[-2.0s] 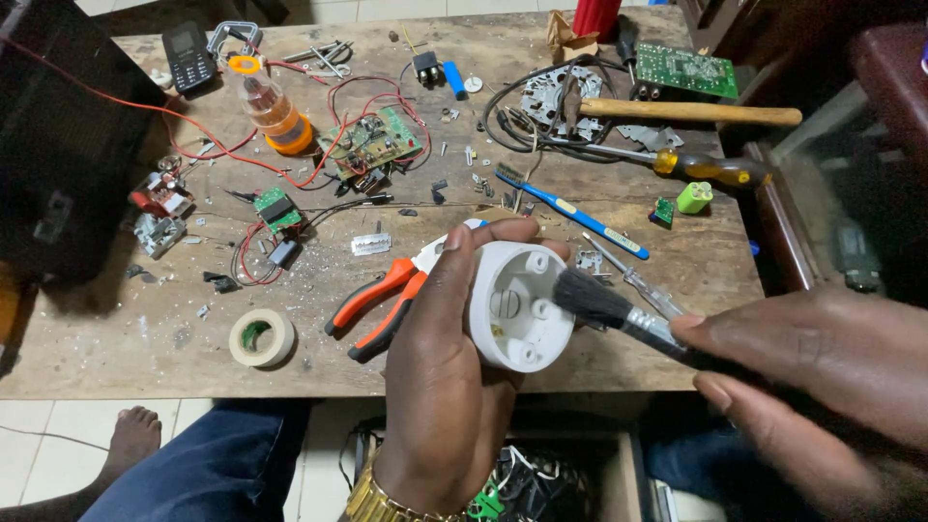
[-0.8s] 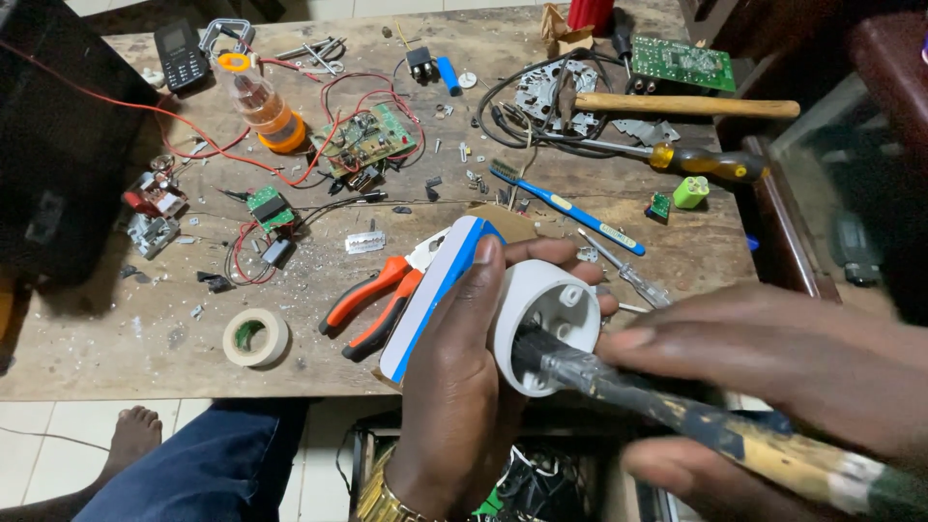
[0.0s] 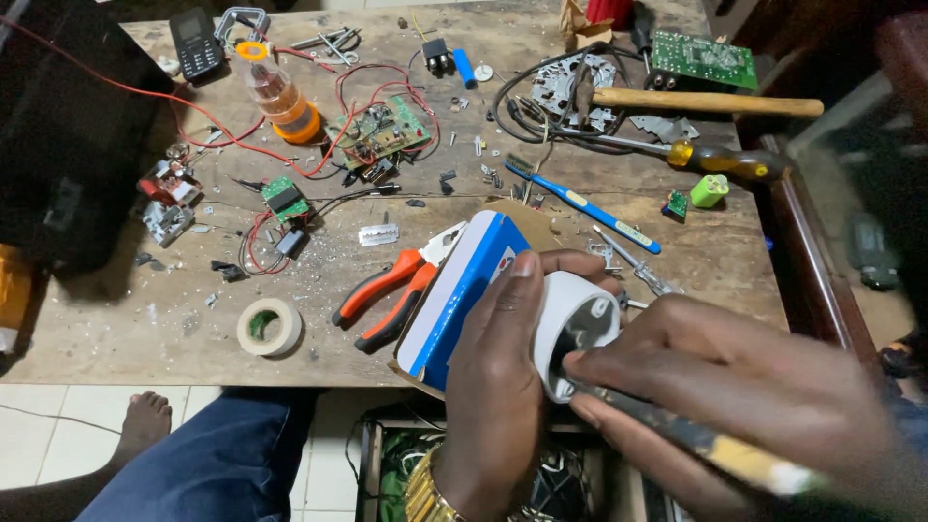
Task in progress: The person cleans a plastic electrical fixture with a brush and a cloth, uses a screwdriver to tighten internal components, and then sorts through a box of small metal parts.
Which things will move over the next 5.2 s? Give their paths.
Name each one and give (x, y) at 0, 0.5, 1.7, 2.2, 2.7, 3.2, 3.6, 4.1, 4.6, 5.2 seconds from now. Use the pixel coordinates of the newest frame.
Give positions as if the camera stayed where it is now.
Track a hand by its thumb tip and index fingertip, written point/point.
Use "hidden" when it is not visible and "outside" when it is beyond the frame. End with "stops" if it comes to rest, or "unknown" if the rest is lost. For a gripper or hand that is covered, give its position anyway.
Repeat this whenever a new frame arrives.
round white plastic fixture: (574, 331) (571, 333) (543, 316) (558, 317) (560, 321) (546, 312) (574, 319) (581, 328) (518, 299) (304, 229)
paintbrush with black bristles: (682, 428) (737, 423) (667, 468) (734, 361) (767, 368) (770, 372) (738, 403) (768, 326) (717, 220) (595, 218)
left hand: (523, 257)/(598, 269) (531, 259)/(604, 269) (493, 243)/(571, 253) (519, 256)/(593, 268) (502, 246)/(587, 261) (466, 231)/(551, 247) (524, 255)/(583, 267) (529, 256)/(594, 267) (445, 213)/(532, 223) (186, 175)/(319, 145)
right hand: (594, 405)/(580, 374) (608, 419)/(595, 396) (582, 415)/(574, 383) (591, 387)/(612, 343) (603, 384)/(634, 346) (684, 373)/(726, 325) (609, 402)/(614, 363) (664, 367)/(702, 330) (669, 226)/(682, 222) outside

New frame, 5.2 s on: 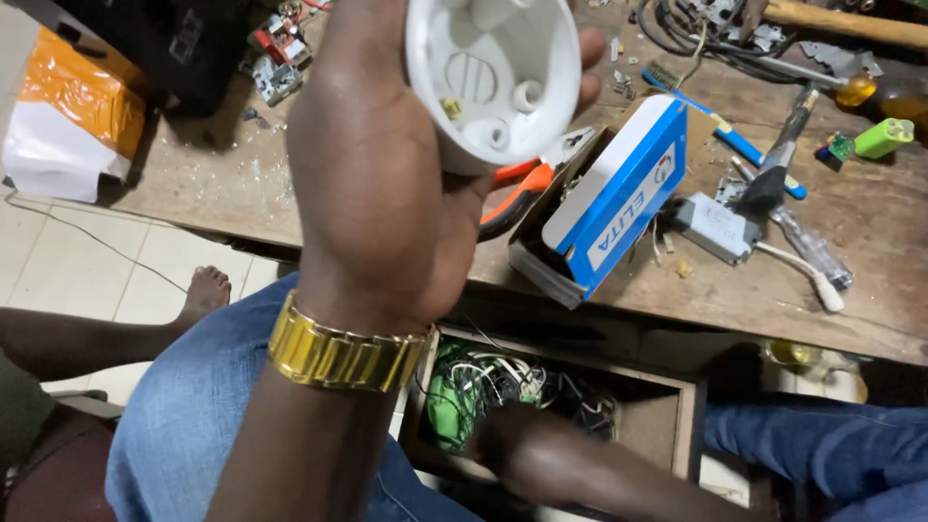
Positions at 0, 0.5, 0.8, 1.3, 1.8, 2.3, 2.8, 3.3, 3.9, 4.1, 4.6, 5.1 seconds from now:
round white plastic fixture: (493, 75) (465, 79) (542, 86) (492, 399) (494, 405) (495, 411) (511, 327) (528, 336) (557, 356) (552, 354) (555, 363) (535, 340)
green cloth: (450, 402) (464, 416) (508, 419) (541, 423) (550, 404) (609, 400) (637, 383) (557, 371) (579, 423) (575, 430) (594, 464) (585, 391)
left hand: outside outside outside (535, 366)/(545, 376) (524, 408)/(511, 394) (553, 372)/(554, 337) (450, 242)/(531, 265) (526, 294)/(574, 288) (549, 321)/(585, 312) (541, 320)/(589, 316) (528, 318)/(587, 308) (518, 297)/(570, 281)
right hand: (512, 466)/(504, 470) (495, 421)/(505, 420) (593, 414)/(597, 420) (545, 369)/(571, 380) (596, 375)/(589, 356) (605, 395)/(573, 323) (609, 379)/(672, 298) (580, 424)/(545, 340) (585, 420)/(589, 423) (569, 419)/(561, 423) (568, 436)/(566, 427) (554, 432)/(555, 336)

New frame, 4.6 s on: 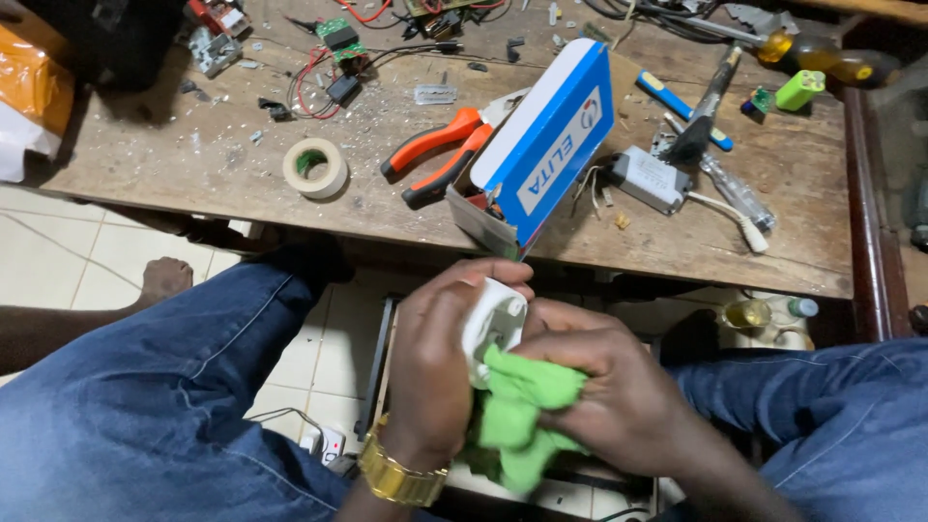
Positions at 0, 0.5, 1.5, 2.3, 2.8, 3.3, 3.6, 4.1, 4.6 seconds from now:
round white plastic fixture: (494, 328) (475, 307) (498, 331) (483, 329) (492, 342) (469, 312) (484, 313) (468, 318) (467, 313)
green cloth: (522, 412) (513, 345) (521, 388) (514, 368) (518, 388) (502, 377) (496, 394) (544, 393) (500, 402)
left hand: (466, 285)/(524, 275) (457, 266)/(507, 250) (487, 292)/(531, 293) (468, 255)/(518, 294) (481, 280)/(500, 327) (432, 241)/(485, 304) (456, 251)/(495, 309) (426, 236)/(518, 247) (436, 259)/(501, 249)
right hand: (506, 394)/(505, 386) (491, 390)/(492, 301) (476, 406)/(490, 381) (530, 368)/(501, 307) (494, 393)/(481, 317) (523, 400)/(479, 331) (528, 379)/(498, 366) (566, 372)/(551, 347) (507, 386)/(482, 343)

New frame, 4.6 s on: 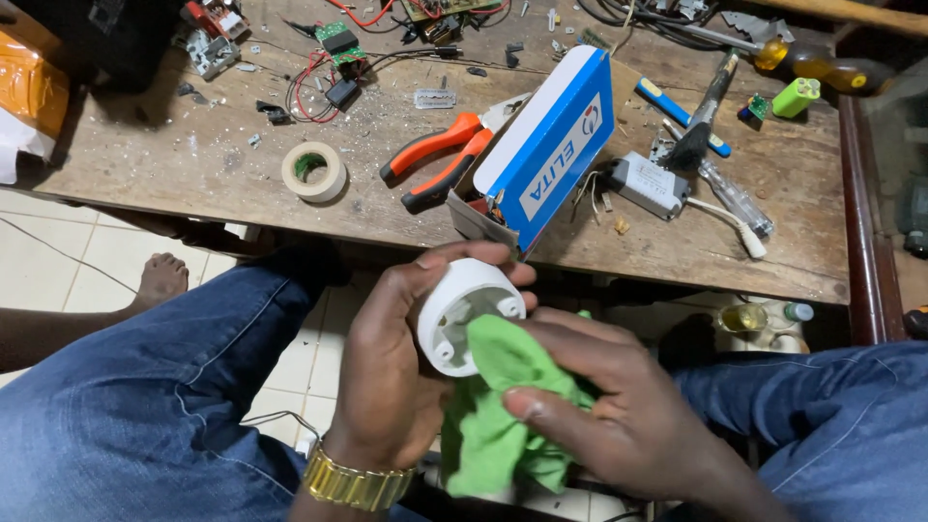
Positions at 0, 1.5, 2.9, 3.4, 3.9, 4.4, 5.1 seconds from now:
round white plastic fixture: (468, 316) (488, 304) (450, 300) (466, 314) (459, 309) (443, 297) (499, 335)
green cloth: (502, 406) (518, 413) (500, 401) (481, 413) (474, 426) (519, 407) (584, 371)
left hand: (438, 262)/(503, 253) (477, 268)/(502, 256) (461, 272)/(477, 268) (454, 274)/(480, 273) (437, 263)/(474, 264) (407, 228)/(464, 237) (441, 233)/(533, 281)
right hand: (509, 390)/(484, 346) (490, 384)/(489, 367) (507, 368)/(466, 337) (493, 384)/(464, 379) (489, 373)/(448, 352) (512, 367)/(488, 335) (586, 313)/(573, 275)

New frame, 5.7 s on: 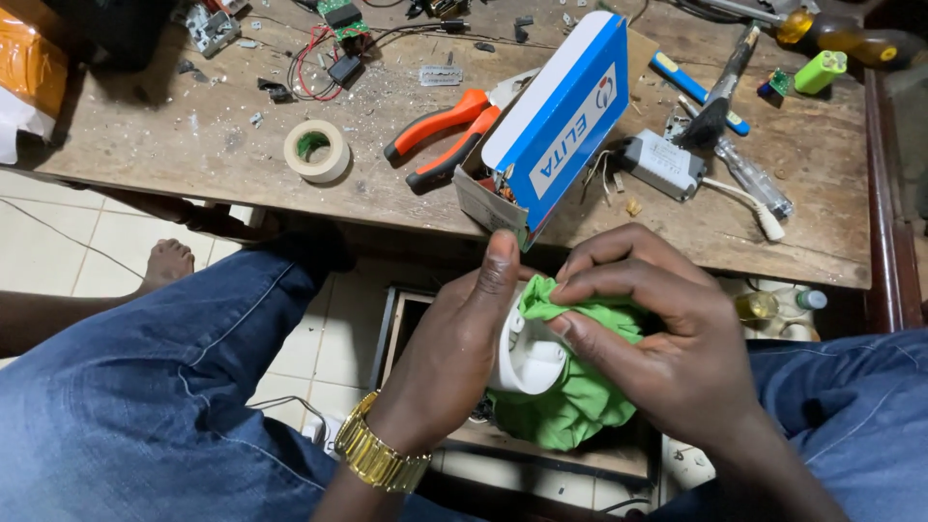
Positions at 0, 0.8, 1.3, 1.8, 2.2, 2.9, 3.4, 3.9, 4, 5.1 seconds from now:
round white plastic fixture: (528, 348) (538, 365) (536, 339) (536, 347) (529, 320) (504, 334) (487, 339) (449, 323) (452, 328) (514, 348)
green cloth: (577, 374) (575, 377) (538, 366) (543, 387) (585, 383) (610, 358) (507, 407) (500, 447) (506, 449) (585, 384)
left hand: (504, 239)/(565, 319) (542, 275)/(548, 306) unknown
right hand: (553, 317)/(554, 297) (553, 312)/(544, 293) (560, 311)/(553, 277) (563, 312)/(556, 288) (585, 295)/(599, 272) (636, 298)/(663, 249) (508, 337)/(488, 288) (496, 337)/(475, 345) (493, 339)/(476, 352) (728, 190)/(747, 174)

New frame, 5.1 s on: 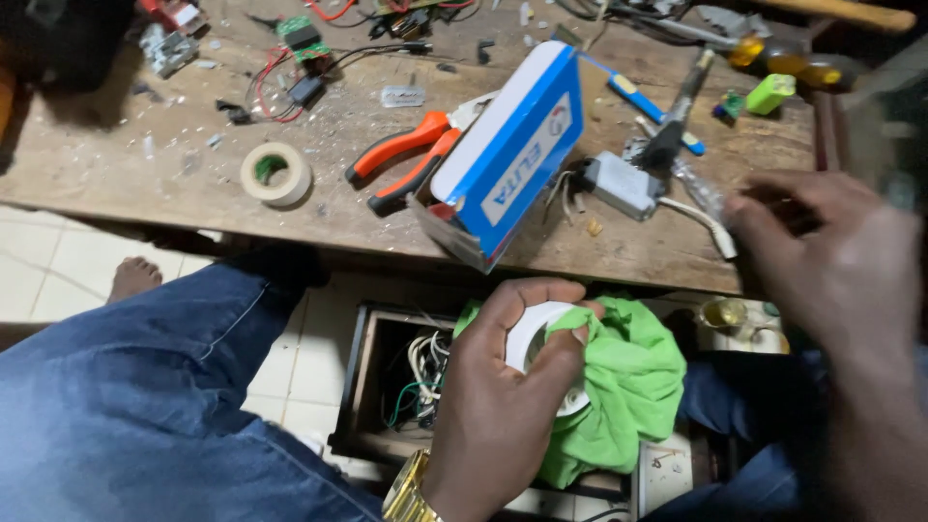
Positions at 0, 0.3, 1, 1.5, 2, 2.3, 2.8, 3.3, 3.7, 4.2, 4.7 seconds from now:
round white plastic fixture: (545, 352) (557, 356) (540, 348) (540, 344) (544, 344) (526, 336) (526, 338) (540, 358) (513, 323) (529, 328) (515, 320)
green cloth: (616, 384) (622, 389) (612, 389) (603, 385) (585, 381) (589, 390) (596, 369) (593, 375) (580, 368) (605, 368) (588, 374)
clear-handled tester screwdriver: (696, 186) (692, 184) (804, 302) (672, 312) (619, 323) (667, 304) (717, 347) (661, 334) (669, 333) (806, 283) (706, 315)
left hand: (573, 341)/(584, 308) (588, 341)/(592, 308) (568, 319)/(575, 300) (552, 336)/(570, 291) (555, 350)/(567, 302) (556, 336)/(556, 285) (553, 324)/(557, 278) (550, 369)/(575, 302) (531, 340)/(533, 267) (580, 350)/(558, 272) (597, 333)/(535, 263)
right hand: (732, 198)/(749, 183) (706, 200)/(719, 189) (801, 309)/(842, 243) (686, 332)/(718, 310) (605, 337)/(631, 313) (660, 320)/(705, 274) (796, 368)/(686, 334) (692, 354)/(740, 334) (610, 326)/(645, 362) (737, 275)/(766, 229) (599, 352)/(662, 334)

